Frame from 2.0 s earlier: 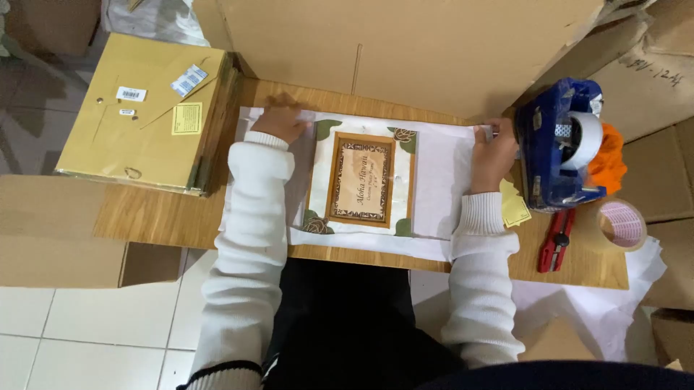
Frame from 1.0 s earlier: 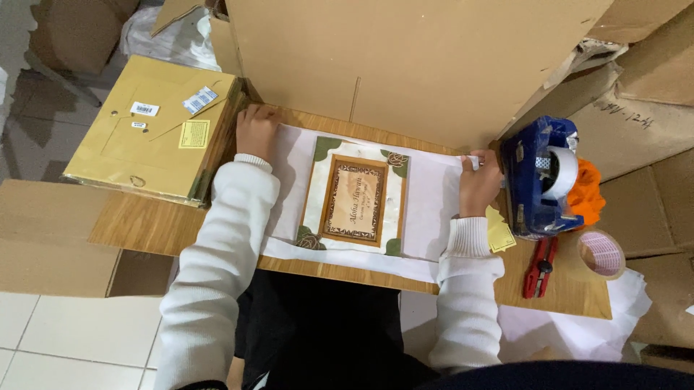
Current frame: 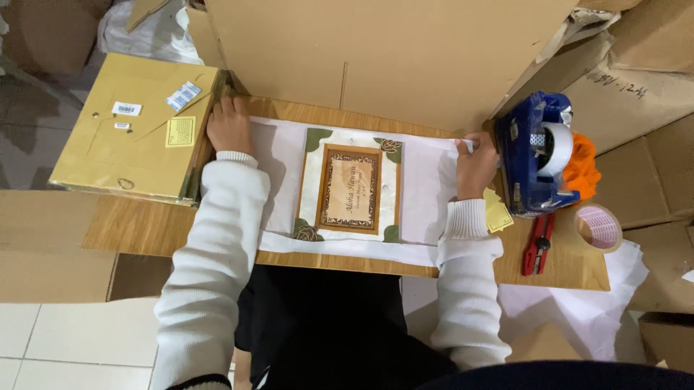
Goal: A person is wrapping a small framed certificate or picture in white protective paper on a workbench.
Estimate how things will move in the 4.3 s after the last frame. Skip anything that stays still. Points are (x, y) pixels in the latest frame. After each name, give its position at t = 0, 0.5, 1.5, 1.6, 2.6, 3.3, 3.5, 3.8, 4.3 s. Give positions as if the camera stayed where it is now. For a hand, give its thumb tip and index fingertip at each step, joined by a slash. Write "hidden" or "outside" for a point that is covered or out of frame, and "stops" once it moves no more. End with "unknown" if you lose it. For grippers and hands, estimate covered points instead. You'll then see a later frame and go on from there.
left hand: (235, 106)/(236, 111) (241, 130)/(242, 125) (270, 137)/(251, 125) (268, 138)/(251, 125) (319, 135)/(328, 130) (320, 139)/(324, 135) (313, 132)/(318, 127) (291, 134)/(296, 126) (274, 124)/(276, 120)
right hand: (459, 141)/(467, 139) (457, 140)/(464, 138) (454, 142)/(462, 141) (453, 144)/(461, 142) (452, 142)/(462, 139) (374, 158)/(373, 136) (371, 162)/(373, 137) stops

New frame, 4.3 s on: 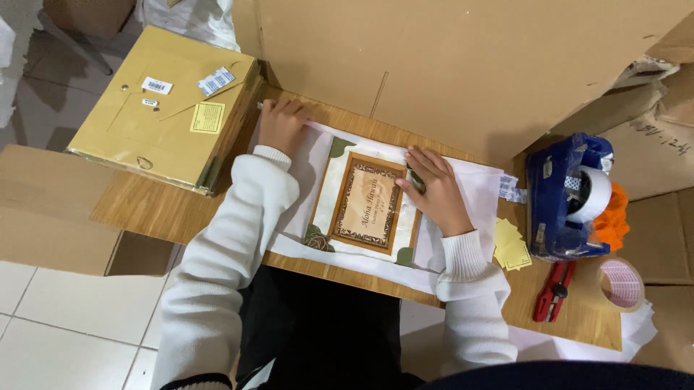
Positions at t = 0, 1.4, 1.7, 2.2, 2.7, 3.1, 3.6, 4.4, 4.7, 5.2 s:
left hand: (304, 122)/(307, 118) (289, 111)/(301, 97) (335, 131)/(342, 127) (329, 127)/(328, 130) (289, 105)/(294, 104) (303, 125)/(308, 103) (335, 132)/(346, 129) (317, 135)/(328, 127) (304, 129)/(320, 120) (285, 112)/(288, 112)

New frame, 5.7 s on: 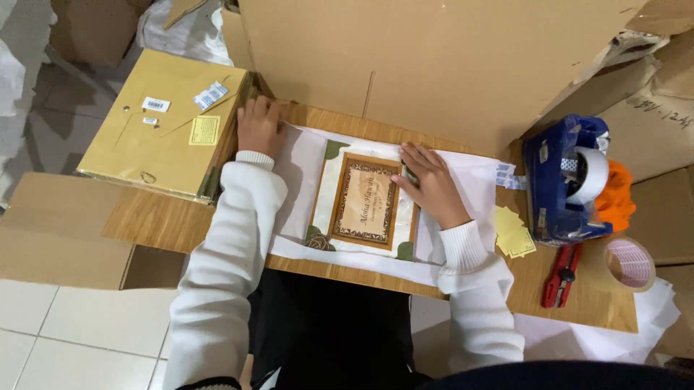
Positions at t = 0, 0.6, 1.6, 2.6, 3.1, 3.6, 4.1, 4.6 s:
left hand: (282, 126)/(275, 118) (272, 118)/(275, 119) (280, 141)/(272, 116) (306, 132)/(277, 117) (387, 168)/(398, 152) (419, 171)/(420, 164) (412, 168)/(418, 161) (412, 168)/(420, 157)
right hand: (392, 178)/(399, 151) (391, 177)/(398, 152) (389, 174)/(397, 148) (394, 180)/(401, 154) (392, 181)/(399, 154) (431, 172)/(431, 138) (511, 156)/(509, 147) (471, 278)/(496, 285)

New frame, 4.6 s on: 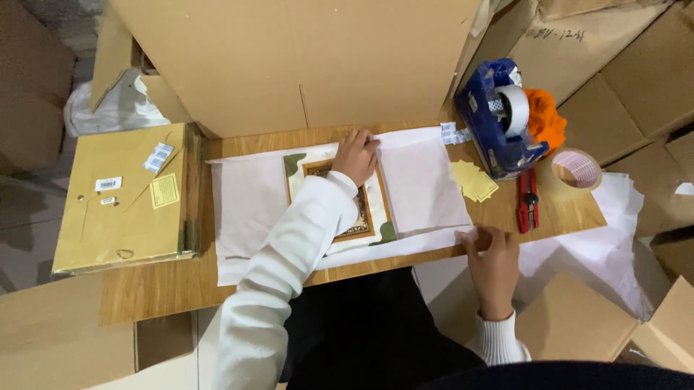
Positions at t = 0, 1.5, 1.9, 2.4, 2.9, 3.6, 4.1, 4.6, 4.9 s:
white wrapping paper sheet: (338, 204) (339, 201) (339, 201) (339, 200) (327, 200) (323, 203) stops
left hand: (375, 156)/(378, 144) (377, 150)/(379, 143) (377, 151)/(380, 143) (375, 151)/(379, 144) (374, 148)/(378, 145) (371, 137)/(386, 133) (364, 138)/(373, 142) (360, 140)/(367, 138) (359, 140)/(367, 132)
right hand: (462, 233)/(485, 231) (418, 241)/(434, 228) (406, 239)/(428, 221) (400, 244)/(418, 231) (403, 244)/(400, 244) (399, 254)/(394, 241) (403, 254)/(394, 244) (400, 255)/(389, 238) (393, 256)/(388, 238)

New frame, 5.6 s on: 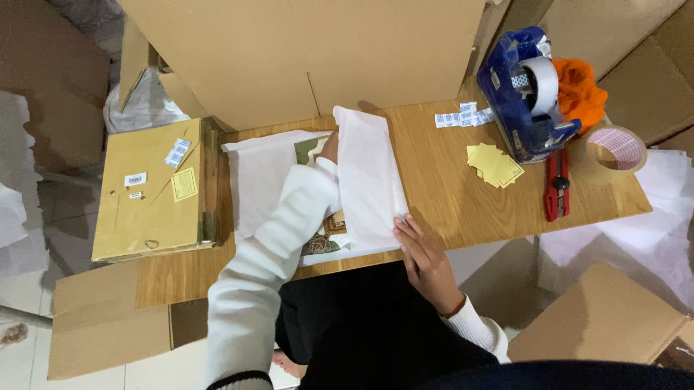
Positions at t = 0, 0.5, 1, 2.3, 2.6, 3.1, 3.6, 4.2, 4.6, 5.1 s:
white wrapping paper sheet: (331, 188) (329, 192) (327, 197) stops
left hand: (361, 116)/(367, 98) (343, 113)/(348, 101) (332, 116)/(339, 112) (335, 138)/(328, 131) (337, 143)/(331, 135) (337, 148)/(333, 141) (334, 148)/(334, 137) (327, 138)/(327, 136) (328, 141)/(324, 138) (327, 149)/(332, 143)
right hand: (403, 246)/(392, 230) (396, 252)/(385, 237) (399, 253)/(381, 244) (396, 258)/(383, 250) (396, 257)/(384, 249) (395, 256)/(384, 248) (395, 255)/(384, 248) (395, 255)/(385, 250) (398, 256)/(384, 250) (394, 259)/(370, 254)

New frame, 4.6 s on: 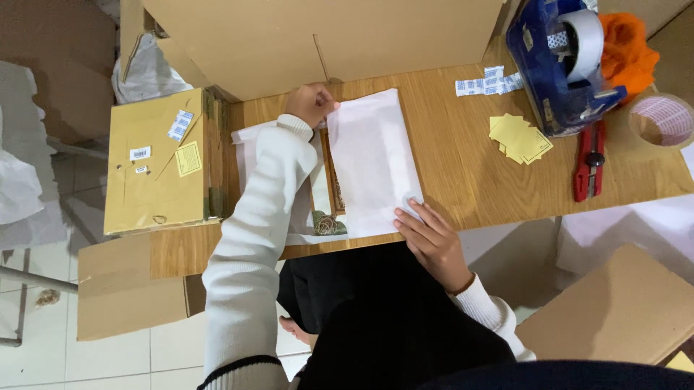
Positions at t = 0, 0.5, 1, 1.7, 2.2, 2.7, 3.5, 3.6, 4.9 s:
left hand: (336, 108)/(332, 104) (335, 116)/(340, 109) (350, 131)/(343, 108) (351, 132)/(343, 109) (350, 132)/(342, 108) (351, 132)/(342, 107) (352, 131)/(341, 107) (352, 130)/(342, 107) (344, 200)/(345, 178)
right hand: (405, 230)/(391, 224) (401, 233)/(376, 228) (374, 234)/(370, 222) (376, 228)/(373, 225) (376, 215)/(372, 221) (373, 238)/(368, 230) (362, 254)/(371, 233) (356, 260)/(362, 231) (352, 272)/(336, 242)

